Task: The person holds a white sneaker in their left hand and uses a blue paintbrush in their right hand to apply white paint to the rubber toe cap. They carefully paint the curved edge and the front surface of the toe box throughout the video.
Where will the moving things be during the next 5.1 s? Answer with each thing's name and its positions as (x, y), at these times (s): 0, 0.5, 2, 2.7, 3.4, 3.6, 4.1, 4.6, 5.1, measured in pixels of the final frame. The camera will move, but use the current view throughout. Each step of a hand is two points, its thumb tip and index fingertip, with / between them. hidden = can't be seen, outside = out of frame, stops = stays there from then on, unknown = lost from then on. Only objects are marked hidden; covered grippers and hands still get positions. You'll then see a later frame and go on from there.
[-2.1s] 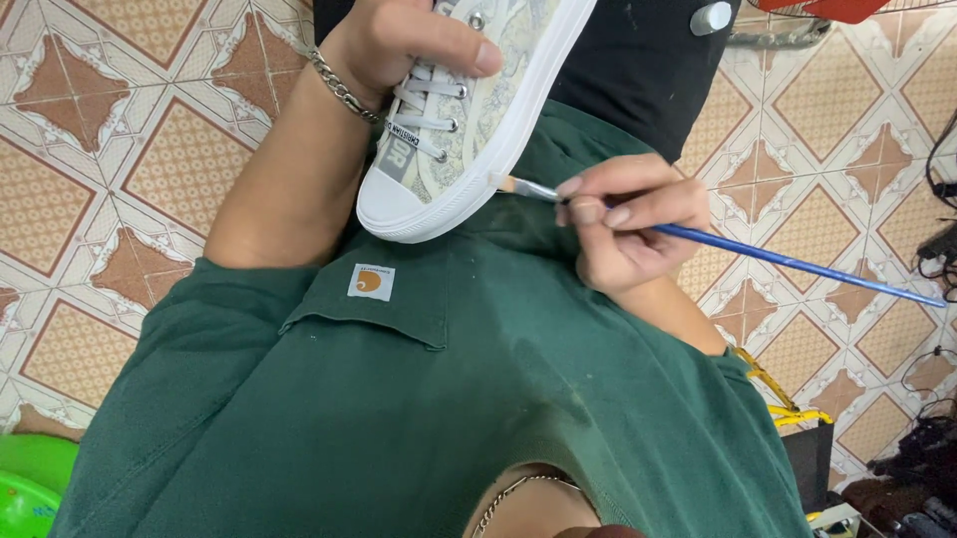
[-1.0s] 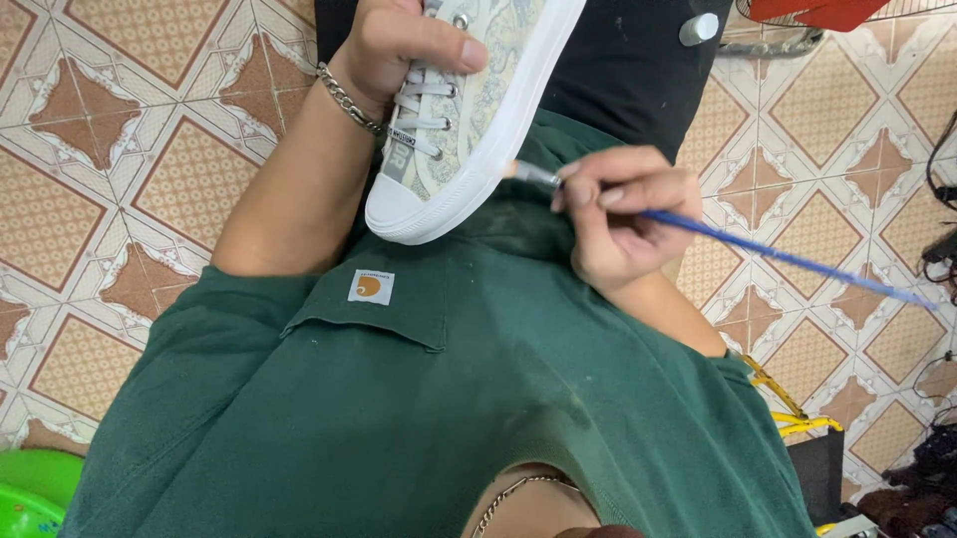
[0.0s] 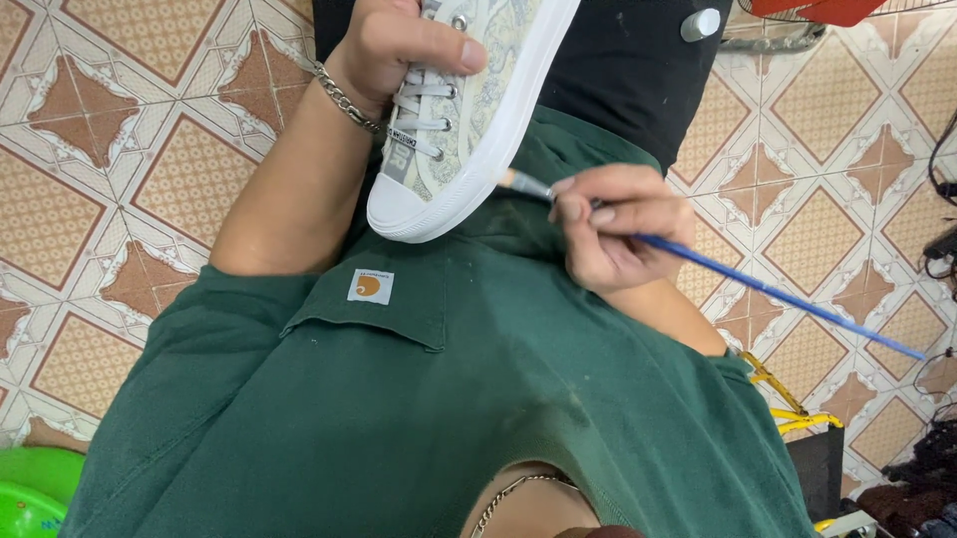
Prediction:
blue paintbrush: (710, 265) (730, 248) (716, 254) (704, 262) (706, 260) (697, 266) (723, 237) (722, 237) (707, 255)
left hand: (482, 61)/(488, 43) (481, 66)/(495, 40) (472, 65)/(499, 34) (469, 72)/(499, 40) (475, 86)/(504, 60) (469, 86)/(508, 58) (474, 90)/(488, 77) (472, 95)/(489, 85) (471, 98)/(458, 86)
right hand: (571, 200)/(603, 220) (595, 160)/(627, 193) (583, 205)/(619, 227) (560, 223)/(601, 237) (561, 201)/(600, 226) (549, 228)/(587, 241) (597, 163)/(629, 197) (585, 167)/(620, 196) (559, 208)/(600, 226)

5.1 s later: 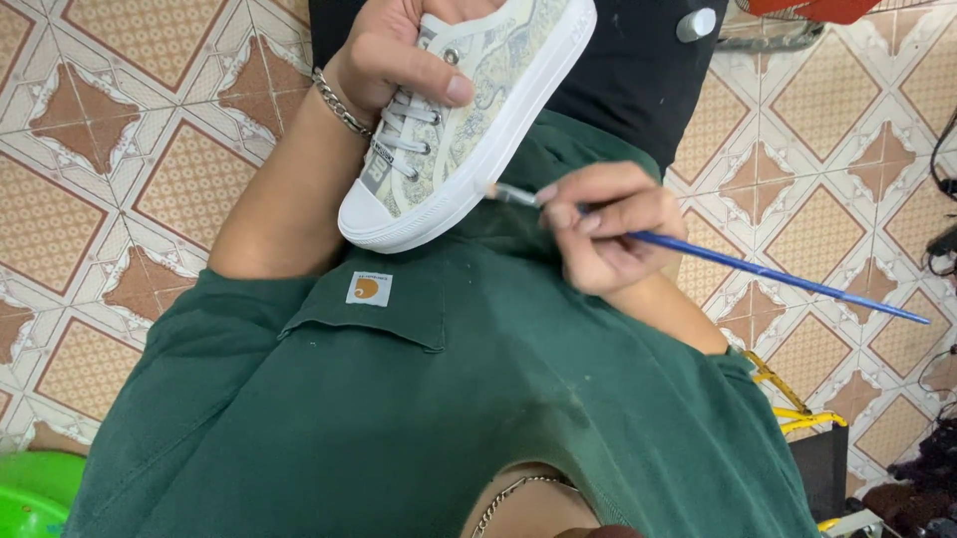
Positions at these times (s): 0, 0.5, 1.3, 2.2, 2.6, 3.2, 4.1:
blue paintbrush: (707, 254) (723, 240) (767, 188) (846, 65) (847, 69) (743, 188) (725, 229)
left hand: (469, 99)/(456, 87) (469, 96)/(454, 87) (460, 91)/(440, 79) (447, 86)/(435, 86) (450, 92)/(438, 91) stops
right hand: (558, 208)/(600, 226) (590, 178)/(629, 204) (661, 106)/(692, 145) (753, 17)/(755, 47) (757, 19)/(766, 38) (630, 145)/(666, 165) (595, 181)/(630, 199)

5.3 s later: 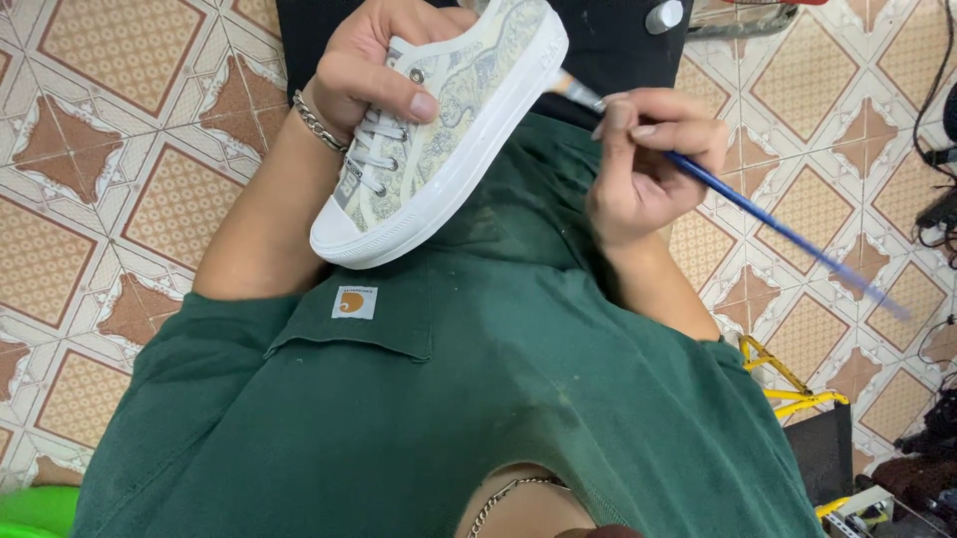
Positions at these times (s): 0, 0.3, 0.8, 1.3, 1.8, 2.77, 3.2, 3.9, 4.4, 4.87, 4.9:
blue paintbrush: (730, 194) (627, 273) (685, 267) (708, 208) (696, 243) (640, 297) (619, 308) (703, 232) (705, 228) (675, 249) (673, 252)
right hand: (623, 107)/(646, 140) (532, 213)/(558, 235) (535, 207)/(566, 234) (576, 149)/(602, 176) (564, 196)/(597, 213) (526, 222)/(549, 240) (521, 248)/(534, 243) (577, 145)/(602, 176) (571, 156)/(597, 180) (552, 191)/(570, 211) (553, 170)/(576, 196)

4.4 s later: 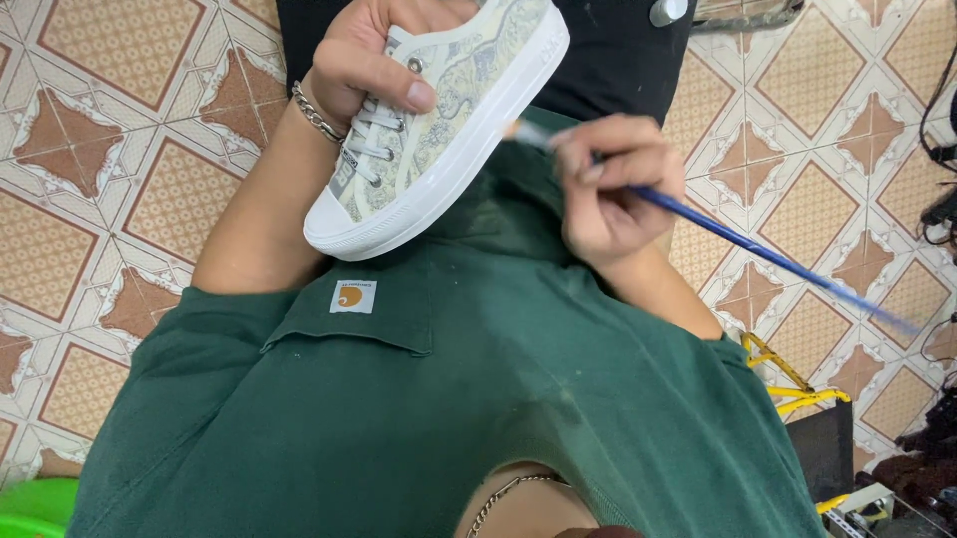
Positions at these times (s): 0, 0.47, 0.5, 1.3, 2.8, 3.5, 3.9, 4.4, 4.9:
blue paintbrush: (709, 224) (678, 246) (676, 248) (705, 215) (738, 183) (748, 171) (745, 187) (740, 196) (725, 208)
right hand: (573, 150)/(600, 175) (554, 186)/(572, 206) (555, 164)/(578, 191) (576, 151)/(605, 178) (612, 91)/(634, 125) (633, 80)/(652, 114) (627, 99)/(653, 135) (598, 123)/(627, 153) (602, 115)/(625, 152)

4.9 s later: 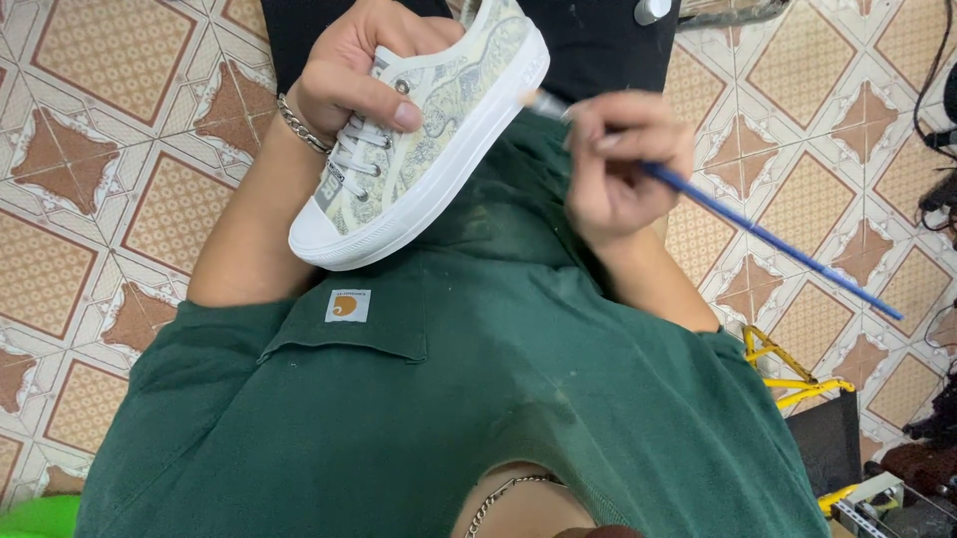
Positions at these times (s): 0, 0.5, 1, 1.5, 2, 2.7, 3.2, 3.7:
blue paintbrush: (712, 205) (709, 204) (664, 259) (722, 181) (744, 177) (738, 182) (755, 171) (741, 163)
left hand: (415, 128)/(396, 120) (420, 126)/(393, 116) (424, 128)/(400, 124) (419, 132)/(388, 119) (414, 130)/(380, 117) stops
right hand: (586, 116)/(610, 152) (593, 107)/(603, 140) (523, 179)/(543, 203) (581, 116)/(611, 142) (625, 93)/(648, 128) (606, 112)/(634, 141) (626, 92)/(656, 128) (611, 80)/(638, 111)

